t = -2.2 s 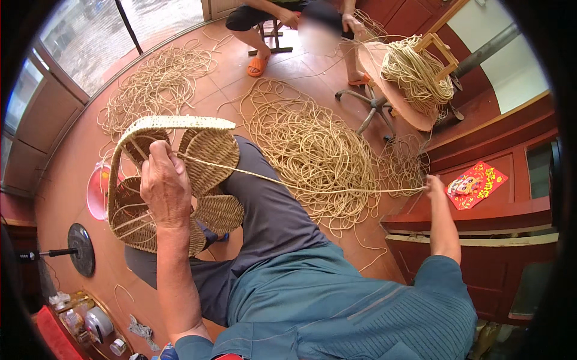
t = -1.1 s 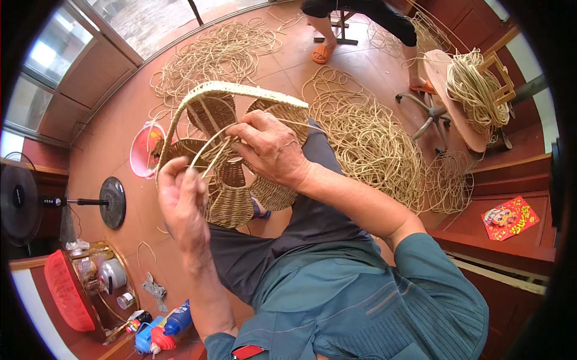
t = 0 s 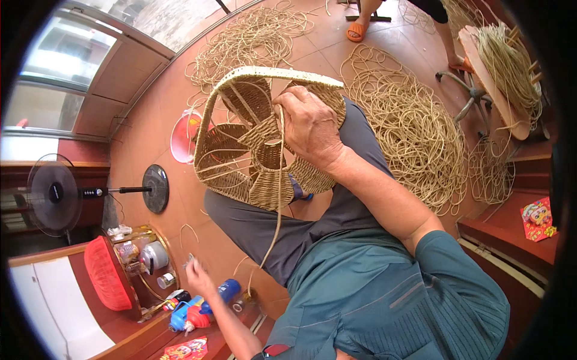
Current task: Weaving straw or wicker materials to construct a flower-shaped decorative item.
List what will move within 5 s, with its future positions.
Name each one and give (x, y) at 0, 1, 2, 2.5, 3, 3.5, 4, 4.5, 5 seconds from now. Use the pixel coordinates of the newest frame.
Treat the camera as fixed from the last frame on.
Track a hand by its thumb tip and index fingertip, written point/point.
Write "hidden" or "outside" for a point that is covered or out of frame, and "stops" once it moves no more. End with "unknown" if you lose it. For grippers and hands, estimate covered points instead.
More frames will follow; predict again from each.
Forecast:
long straw weaving cord: (280, 180) (289, 125) (255, 142) (260, 128) (202, 169) (187, 177) (217, 160) (199, 146) (201, 184)
left hand: (197, 264)/(198, 262) (264, 104)/(257, 100) (225, 89)/(221, 89) (232, 126)/(224, 124) (158, 217)/(150, 217) (144, 261)/(143, 264) (201, 188)/(191, 180) (177, 175)/(175, 186) (171, 296)/(176, 305)
right hand: (285, 109)/(282, 104) (277, 116)/(276, 107) (270, 149)/(250, 118) (267, 145)/(251, 121) (241, 144)/(242, 138) (236, 146)/(221, 129) (234, 140)/(234, 136) (235, 137)/(232, 130) (227, 142)/(204, 113)

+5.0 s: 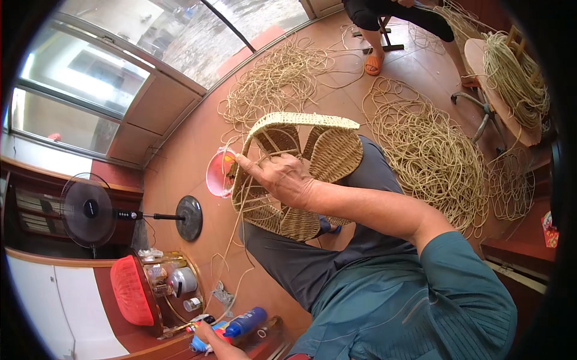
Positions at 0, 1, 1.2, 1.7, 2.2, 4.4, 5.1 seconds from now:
long straw weaving cord: (236, 216) (243, 207) (265, 169) (390, 160) (406, 188) (244, 171) (271, 131)
left hand: (198, 317)/(202, 326) (224, 237)/(223, 232) (276, 182)/(266, 169) (301, 206)/(294, 208) (300, 217)/(297, 217) (242, 231)/(241, 227) (282, 167)/(279, 161)
right hand: (261, 179)/(241, 154) (264, 175)/(244, 158) (272, 173)/(263, 156) (493, 88)/(490, 84) (503, 152)/(505, 155) (261, 172)/(252, 152) (301, 122)/(295, 113)

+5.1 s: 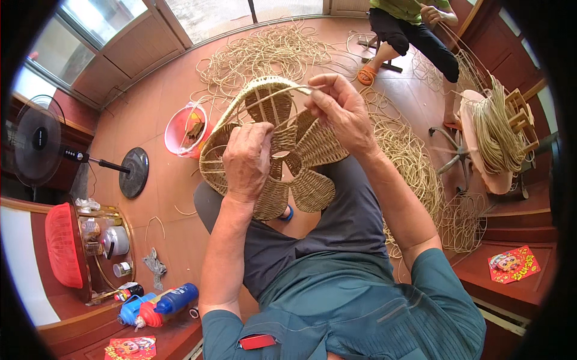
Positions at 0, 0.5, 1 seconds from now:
long straw weaving cord: (275, 93) (281, 113) (276, 116)
right hand: (313, 94)/(308, 84) (289, 126)/(291, 87) (282, 124)/(281, 77)

